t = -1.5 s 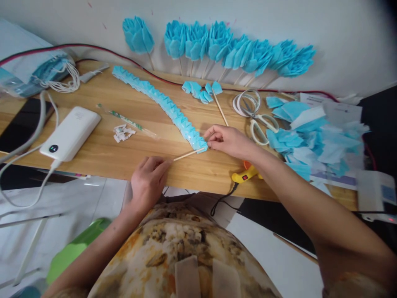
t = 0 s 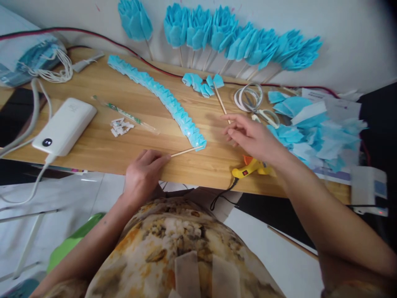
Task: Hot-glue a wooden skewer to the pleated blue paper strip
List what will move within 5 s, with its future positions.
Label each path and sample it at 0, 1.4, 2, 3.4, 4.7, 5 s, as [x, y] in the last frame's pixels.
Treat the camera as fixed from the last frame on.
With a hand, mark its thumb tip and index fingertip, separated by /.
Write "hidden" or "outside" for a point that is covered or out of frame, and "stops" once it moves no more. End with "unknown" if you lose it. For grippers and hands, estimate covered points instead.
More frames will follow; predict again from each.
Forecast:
pleated blue paper strip: [163, 94] [162, 104] [173, 111] [164, 100] stops
wooden skewer: [178, 154] [162, 164] [160, 164] [158, 159] [158, 159] [155, 158]
left hand: [163, 160]/[169, 157] [141, 164]/[150, 163] [143, 165]/[152, 163] [140, 158]/[148, 157] stops
right hand: [226, 133]/[217, 122] [158, 84]/[151, 88] [131, 64]/[134, 70] [162, 18]/[162, 20] outside/[164, 16] [157, 11]/[147, 9]

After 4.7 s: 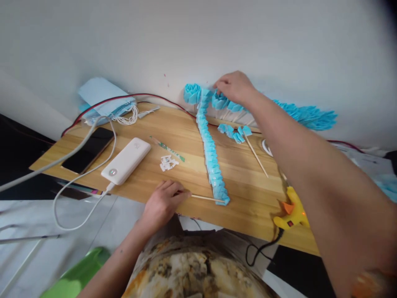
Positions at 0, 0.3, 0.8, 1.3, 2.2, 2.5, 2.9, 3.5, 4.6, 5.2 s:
wooden skewer: [200, 197] [198, 196] [197, 197] [196, 195] [197, 198] [197, 198] [197, 199] [195, 199] stops
left hand: [184, 194]/[190, 193] [182, 194]/[190, 193] [182, 194]/[188, 194] [183, 193]/[186, 193] [181, 195]/[189, 196] [180, 195]/[188, 196] [180, 195]/[188, 196] [180, 198]/[188, 197] [178, 203]/[184, 202] [181, 201]/[184, 202]
right hand: [217, 83]/[213, 91] [227, 100]/[217, 96] [253, 203]/[240, 196] [240, 207]/[230, 199] [240, 207]/[227, 202] [239, 206]/[227, 206] [242, 208]/[233, 199] [227, 207]/[220, 204] [323, 230]/[320, 225] [296, 226]/[314, 214]

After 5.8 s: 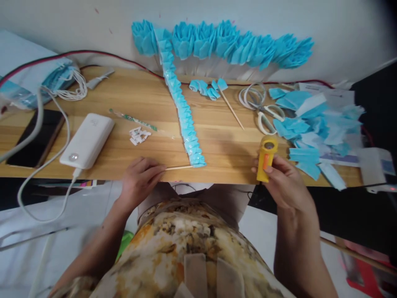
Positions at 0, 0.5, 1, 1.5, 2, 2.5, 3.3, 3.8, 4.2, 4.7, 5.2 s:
wooden skewer: [172, 168] [173, 168] [173, 168] [173, 168] [174, 168] [173, 168] [172, 168] [164, 169] stops
yellow hot glue gun: [267, 157] [270, 141] [236, 154] stops
left hand: [163, 170]/[165, 169] [163, 170]/[165, 170] [162, 170]/[165, 170] [163, 170]/[166, 170] [163, 170]/[165, 170] [163, 170]/[166, 167] [164, 171]/[167, 166] [134, 138]/[138, 137] [110, 120]/[106, 104] [102, 131]/[92, 117] [133, 119]/[137, 119]
right hand: [258, 163]/[259, 156] [261, 159]/[256, 148] [233, 158]/[226, 163] [237, 158]/[226, 162] stops

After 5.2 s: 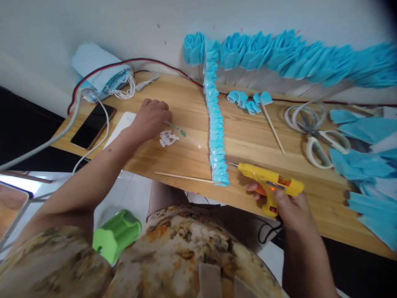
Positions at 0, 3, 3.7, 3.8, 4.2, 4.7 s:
yellow hot glue gun: [270, 181] [283, 179] [288, 178] [288, 178] [290, 179] [296, 172]
clear wrapper with green print: [176, 127] [159, 136] stops
left hand: [166, 122]/[169, 122] outside/[243, 269] [270, 277]/[259, 283] [271, 275]/[259, 281] [270, 270]/[258, 277] [270, 249]/[257, 258]
right hand: [273, 189]/[254, 188] [299, 184]/[263, 184] [305, 184]/[270, 192] [307, 185]/[270, 192] [307, 186]/[272, 194] [318, 177]/[272, 186]

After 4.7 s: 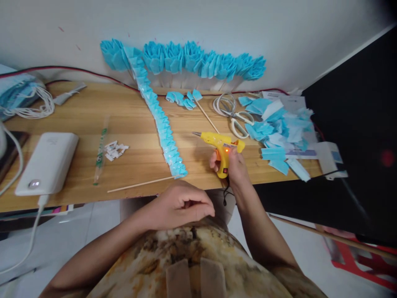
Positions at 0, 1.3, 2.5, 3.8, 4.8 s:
left hand: [215, 208]/[211, 221] [211, 145]/[214, 139] [217, 142]/[217, 136] [216, 140]/[217, 140] [213, 140]/[218, 137]
right hand: [232, 144]/[215, 162] [223, 149]/[206, 157] [228, 147]/[209, 150] [228, 146]/[213, 154] [225, 146]/[211, 153]

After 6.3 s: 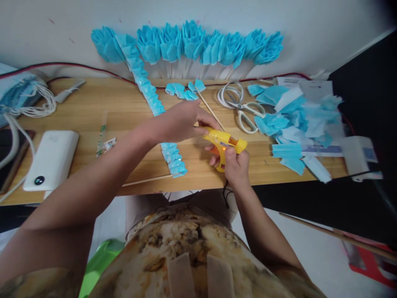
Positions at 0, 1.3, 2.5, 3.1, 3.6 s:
left hand: [209, 130]/[218, 135] [214, 136]/[220, 133] [212, 131]/[220, 134] [213, 132]/[219, 134] [216, 131]/[222, 127]
right hand: [227, 144]/[211, 145] [223, 145]/[213, 140] [211, 147]/[213, 154] stops

